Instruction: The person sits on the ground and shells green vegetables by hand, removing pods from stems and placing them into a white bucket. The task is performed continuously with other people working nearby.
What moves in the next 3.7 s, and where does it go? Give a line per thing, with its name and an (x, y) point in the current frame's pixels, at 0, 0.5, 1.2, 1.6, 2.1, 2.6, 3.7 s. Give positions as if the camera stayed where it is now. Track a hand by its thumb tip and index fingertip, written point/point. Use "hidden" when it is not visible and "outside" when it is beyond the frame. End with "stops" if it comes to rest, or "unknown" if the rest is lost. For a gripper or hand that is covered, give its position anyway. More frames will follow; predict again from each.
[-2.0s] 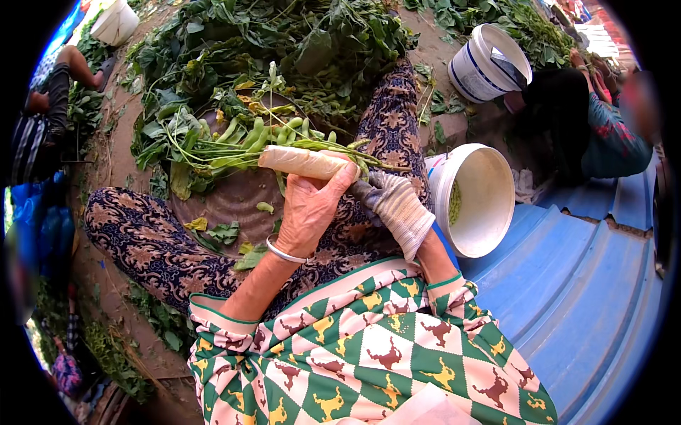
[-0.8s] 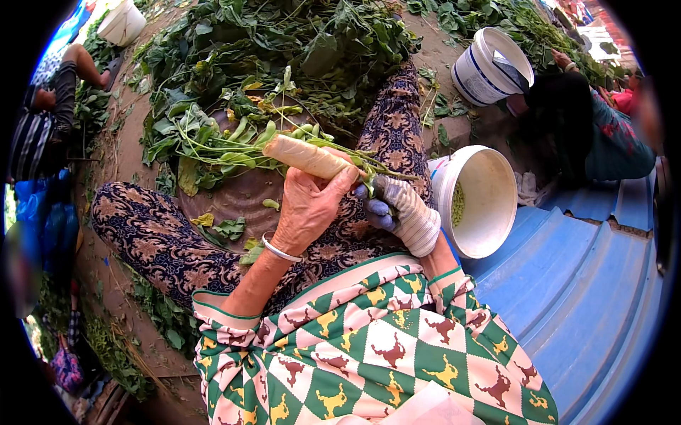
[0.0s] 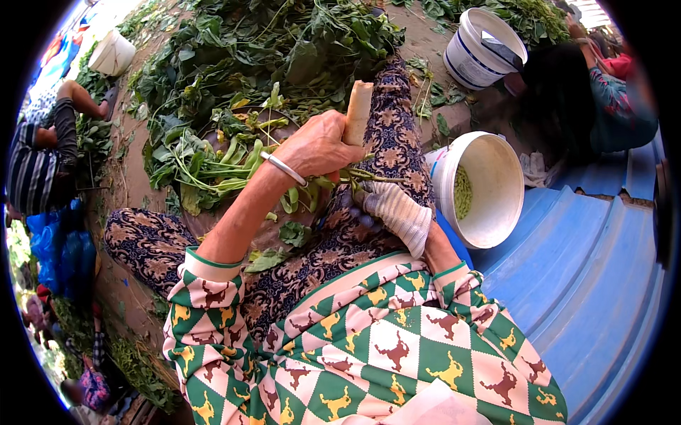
pale bread-like stick: (358, 113) (340, 145) (339, 169) (321, 185) (292, 170) (300, 166) (283, 160)
left hand: (365, 153)/(352, 151) (354, 166)/(349, 163) (361, 179)/(355, 170) (354, 188)/(350, 178) (334, 173)/(333, 167) (339, 169)/(337, 164) (325, 165)/(327, 161)
right hand: (352, 195)/(347, 204) (355, 198)/(347, 202) (379, 166)/(363, 190) (353, 192)/(356, 202) (343, 194)/(357, 187) (345, 185)/(353, 185) (350, 166)/(339, 179)

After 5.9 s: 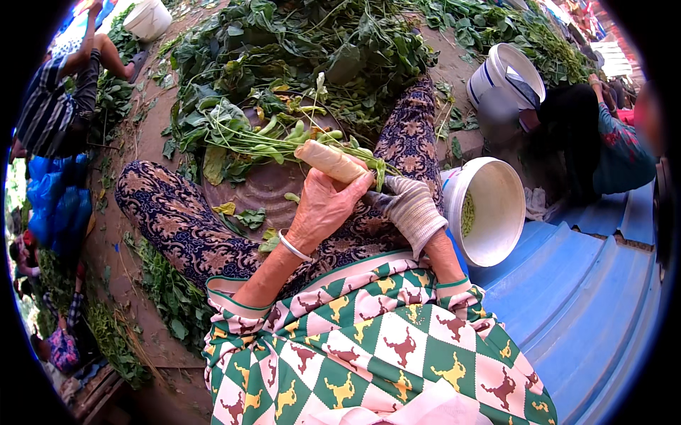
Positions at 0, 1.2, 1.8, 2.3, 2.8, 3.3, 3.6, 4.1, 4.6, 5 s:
pale bread-like stick: (331, 161) (297, 159) (192, 142) (45, 237) (107, 261) (118, 104) (286, 70) (292, 72) outside (182, 118)
soybean stalk with pods: (282, 143) (291, 145) (252, 114) (74, 202) hidden hidden hidden hidden hidden hidden
leafy soybean stalk with many pods: hidden hidden hidden hidden hidden hidden (308, 109) (316, 105) (295, 47) (282, 121)
left hand: (370, 179)/(368, 172) (327, 167)/(329, 160) (199, 141)/(194, 136) (55, 222)/(56, 218) (116, 269)/(110, 270) (146, 109)/(145, 104) (283, 87)/(282, 73) (290, 91)/(284, 85) (210, 21)/(209, 18) (196, 145)/(193, 135)
right hand: (370, 196)/(372, 180) (393, 180)/(380, 190) (494, 179)/(484, 173) (482, 215)/(477, 212) (526, 167)/(514, 160) (388, 96)/(368, 97) (379, 109)/(365, 115) (383, 111)/(372, 113) (387, 101)/(373, 107) (394, 92)/(381, 109)

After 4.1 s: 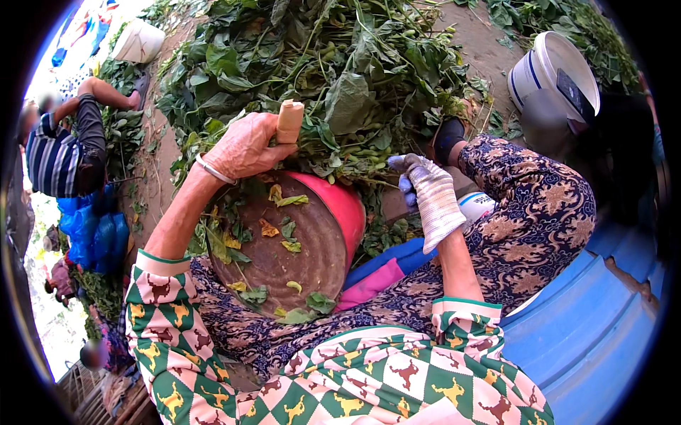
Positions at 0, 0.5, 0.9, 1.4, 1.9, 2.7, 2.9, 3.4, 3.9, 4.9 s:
pale bread-like stick: (288, 122) (79, 164) (182, 202) (184, 245) (333, 336) (282, 283) (288, 289) (298, 296) (292, 287) (314, 288)
leafy soybean stalk with many pods: (325, 157) (263, 156) (291, 174) (273, 178) (290, 176) stops
left hand: (290, 150)/(282, 141) (138, 190)/(135, 178) (204, 228)/(199, 215) (206, 243)/(196, 239) (346, 345)/(347, 341) (329, 284)/(324, 276) (329, 284)/(325, 278) (332, 286)/(325, 283) (330, 282)/(331, 275) (343, 282)/(338, 276)
right hand: (407, 161)/(393, 162) (411, 153)/(394, 159) (418, 156)/(401, 175) (328, 173)/(329, 153) (350, 263)/(355, 247) (342, 266)/(357, 249) (346, 263)/(357, 251) (349, 262)/(359, 252) (354, 258)/(343, 260) (350, 247)/(356, 263)

